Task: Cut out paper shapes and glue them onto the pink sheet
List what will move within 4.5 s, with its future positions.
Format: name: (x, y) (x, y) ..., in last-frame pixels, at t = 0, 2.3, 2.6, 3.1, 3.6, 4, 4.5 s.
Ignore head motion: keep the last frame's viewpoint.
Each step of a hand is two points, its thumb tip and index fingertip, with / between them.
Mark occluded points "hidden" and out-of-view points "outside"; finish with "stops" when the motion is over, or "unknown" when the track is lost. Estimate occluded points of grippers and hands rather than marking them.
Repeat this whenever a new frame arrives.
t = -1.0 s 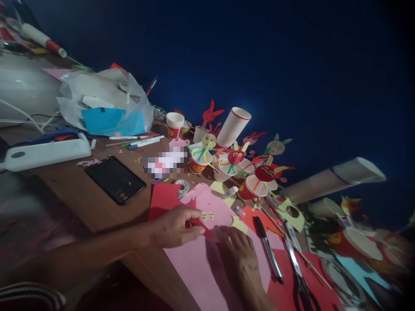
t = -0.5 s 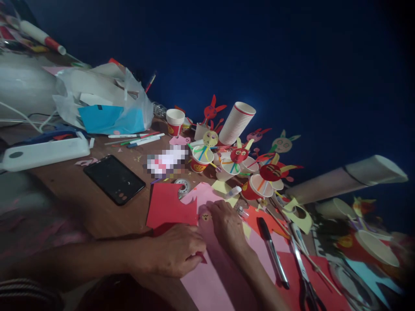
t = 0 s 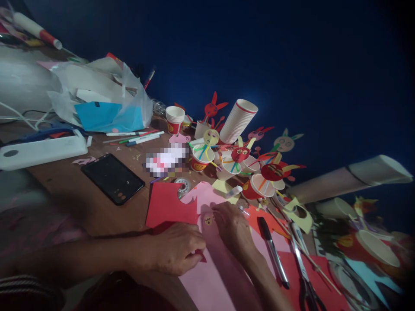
small red paper strip: (203, 257) (206, 234) (214, 241) (214, 251) (214, 261) (213, 260) (212, 257)
left hand: (197, 256)/(193, 258) (209, 241)/(206, 245) (214, 243)/(206, 248) (207, 293)/(219, 280) (201, 309)/(213, 268) outside/(212, 272) outside/(214, 277)
right hand: (216, 212)/(212, 209) (234, 244)/(228, 234) (225, 249)/(221, 256) (222, 258)/(220, 269) (249, 267)/(248, 266) (294, 270)/(292, 267) (222, 255)/(219, 254)

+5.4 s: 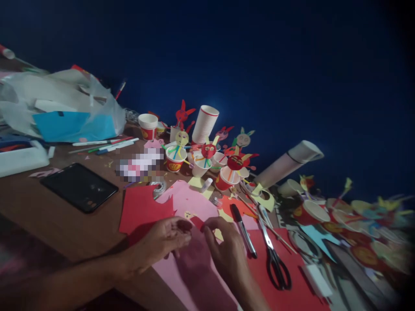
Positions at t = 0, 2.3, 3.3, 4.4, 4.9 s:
small red paper strip: (198, 223) (193, 198) stops
black-handled scissors: (270, 247) (277, 229) (205, 221) stops
left hand: (192, 235)/(192, 229) (196, 200)/(197, 202) stops
right hand: (209, 229)/(205, 233) (258, 252)/(250, 245) (209, 246)/(206, 226) (210, 241)/(209, 228) (211, 243)/(208, 229)

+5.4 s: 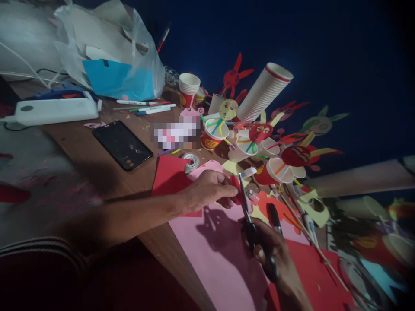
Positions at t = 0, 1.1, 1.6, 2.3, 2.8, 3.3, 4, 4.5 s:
small red paper strip: (236, 190) (237, 194) (238, 197) (237, 198) (239, 202) (239, 202) (238, 206) (236, 206)
black-handled scissors: (248, 219) (249, 221) (250, 222) (250, 223) (250, 222) (251, 223) (252, 226) (252, 227)
left hand: (240, 192)/(240, 195) (237, 190)/(236, 195) (239, 192)/(237, 197) (237, 188)/(235, 197) (239, 191)/(238, 201) (239, 192)/(237, 201) (238, 194)/(233, 202) (237, 196)/(234, 202)
right hand: (254, 248)/(241, 224) (252, 251)/(241, 225) (254, 248)/(242, 227) (256, 248)/(243, 229) (252, 248)/(240, 226) (260, 249)/(242, 229) (259, 258)/(245, 232) (257, 259)/(246, 235)

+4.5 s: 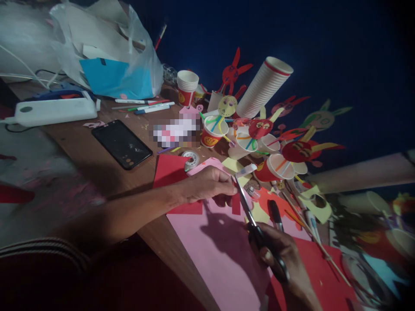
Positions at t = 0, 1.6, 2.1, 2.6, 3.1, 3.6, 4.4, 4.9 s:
small red paper strip: (235, 202) (229, 208) (227, 209) (234, 203) (234, 199) (237, 222) (219, 233) (220, 232)
black-handled scissors: (252, 223) (254, 229) (255, 230) (291, 251) (323, 271) (316, 269) stops
left hand: (237, 192)/(233, 199) (234, 199)/(235, 204) (234, 201)/(230, 206) (238, 195)/(231, 200) (238, 198)/(232, 196) (241, 222)/(233, 222) (208, 249)/(218, 250) (209, 254)/(218, 242)

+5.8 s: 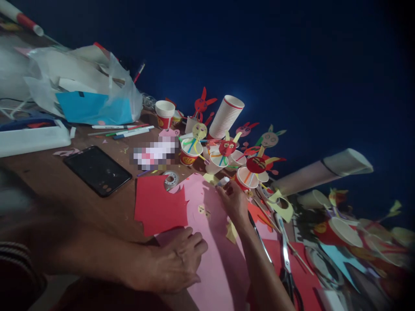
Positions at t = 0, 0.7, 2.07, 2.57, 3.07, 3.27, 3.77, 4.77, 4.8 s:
white glue stick: (223, 182) (241, 240) (216, 255) (210, 250) (227, 251) (220, 255) (216, 252) (225, 251) (225, 251)
left hand: (201, 282)/(196, 258) (194, 272)/(193, 261) unknown
right hand: (219, 187)/(222, 185) (247, 239)/(242, 229) (211, 254)/(208, 252) (206, 249)/(206, 243) (222, 248)/(221, 246) (211, 255)/(209, 256) (212, 252)/(209, 246) (220, 253)/(219, 248) (220, 252)/(219, 248)

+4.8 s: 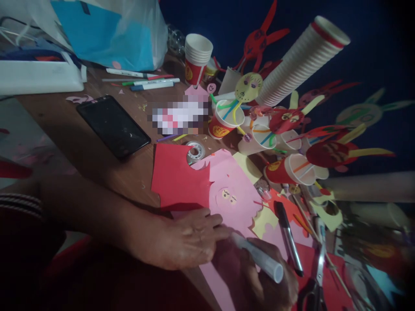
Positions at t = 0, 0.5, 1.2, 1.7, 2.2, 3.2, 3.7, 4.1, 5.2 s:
small red paper strip: hidden hidden (224, 239) (222, 234) (219, 235) (220, 242) (231, 230) (230, 215) (237, 203)
white glue stick: (258, 257) (252, 257) (333, 263) (342, 253) (328, 228) (247, 158) (261, 165) (260, 165) (278, 172)
left hand: (197, 255)/(210, 250) (196, 253)/(211, 249) (204, 243)/(206, 245) (218, 227)/(215, 225) (212, 225)/(218, 225) (210, 237)/(212, 238) (220, 221)/(229, 230) (221, 204)/(233, 215) (234, 196)/(236, 207)
right hand: (247, 251)/(246, 245) (242, 249)/(240, 241) (329, 259)/(316, 253) (365, 270)/(340, 240) (322, 229)/(313, 219) (250, 170)/(246, 160) (255, 170)/(257, 163) (255, 171)/(256, 165) (241, 199)/(232, 209)

